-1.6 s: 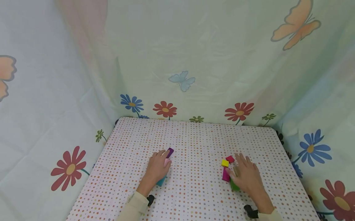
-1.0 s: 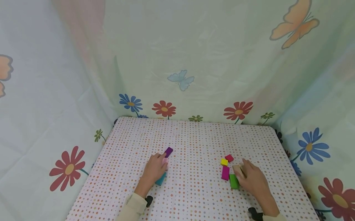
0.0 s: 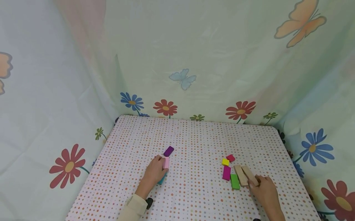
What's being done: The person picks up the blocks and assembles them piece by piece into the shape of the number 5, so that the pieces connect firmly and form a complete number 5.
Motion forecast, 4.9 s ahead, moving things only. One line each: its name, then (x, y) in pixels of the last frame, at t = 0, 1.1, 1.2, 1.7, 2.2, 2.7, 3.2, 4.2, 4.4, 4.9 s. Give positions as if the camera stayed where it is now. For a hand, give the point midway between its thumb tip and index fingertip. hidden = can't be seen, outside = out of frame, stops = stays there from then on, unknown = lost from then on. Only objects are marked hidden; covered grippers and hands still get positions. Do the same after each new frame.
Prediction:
light pink rectangular block: (166, 163) (167, 162) (168, 162) (172, 164) (174, 164) (174, 164) (174, 164) (179, 162) (181, 161) (184, 160)
long plain wooden block: (250, 175) (250, 174) (250, 173) (230, 167) (211, 168) (208, 169) (208, 169) (203, 163) (203, 162) (201, 159)
left hand: (174, 165) (175, 164) (176, 164) (180, 166) (182, 166) (182, 166) (181, 166) (186, 164) (188, 164) (191, 163)
right hand: (262, 180) (263, 179) (262, 177) (241, 171) (223, 172) (220, 172) (225, 174) (220, 165) (219, 164) (218, 161)

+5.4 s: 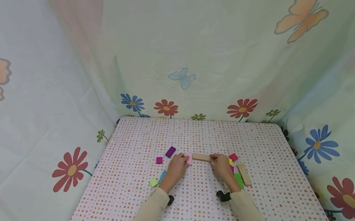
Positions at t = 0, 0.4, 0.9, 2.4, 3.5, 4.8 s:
left hand: (197, 160) (197, 159) (197, 157) (180, 153) (176, 155) (176, 155)
right hand: (218, 158) (217, 156) (217, 154) (252, 168) (256, 180) (260, 183)

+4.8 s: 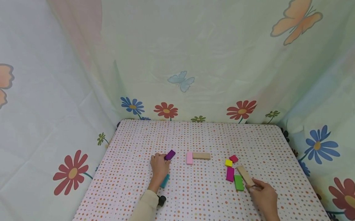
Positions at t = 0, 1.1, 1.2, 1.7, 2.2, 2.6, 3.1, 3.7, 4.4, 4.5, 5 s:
dark purple rectangular block: (170, 155) (176, 160) (176, 162) (181, 174) (183, 174) (184, 173) (187, 175) (189, 174) (189, 170) stops
long plain wooden block: (246, 176) (230, 165) (228, 165) (216, 169) (212, 171) (212, 171) (211, 171) (206, 173) (203, 172) stops
left hand: (177, 157) (181, 162) (182, 164) (186, 175) (188, 176) (189, 176) (193, 180) (197, 180) (196, 177) stops
right hand: (261, 185) (243, 171) (241, 171) (230, 176) (226, 176) (226, 177) (227, 176) (222, 175) (219, 173) stops

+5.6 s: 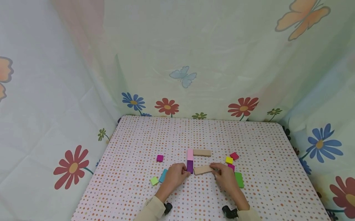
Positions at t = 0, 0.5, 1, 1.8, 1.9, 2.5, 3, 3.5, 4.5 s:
small yellow cube: (229, 160) (229, 160) (229, 160) (228, 161) (228, 161) (228, 160) (228, 160) (220, 157) (213, 154)
left hand: (196, 173) (196, 173) (196, 173) (196, 161) (197, 161) (204, 171) stops
right hand: (219, 168) (219, 167) (218, 166) (228, 160) (232, 159) (237, 160) (235, 160) (228, 157) (220, 154)

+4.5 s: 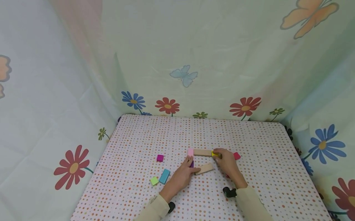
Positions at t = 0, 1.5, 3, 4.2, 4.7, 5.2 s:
small red cube: (236, 156) (236, 156) (235, 157) (226, 162) (219, 168) (219, 167)
right hand: (221, 154) (225, 151) (245, 158) (236, 163) (228, 169) (232, 166)

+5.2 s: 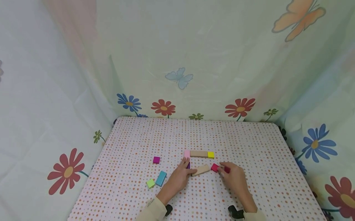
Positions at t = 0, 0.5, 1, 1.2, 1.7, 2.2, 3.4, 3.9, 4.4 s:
right hand: (228, 166) (224, 166) (223, 165) (223, 166) (223, 166) (223, 166) (234, 168) (235, 172) (236, 173)

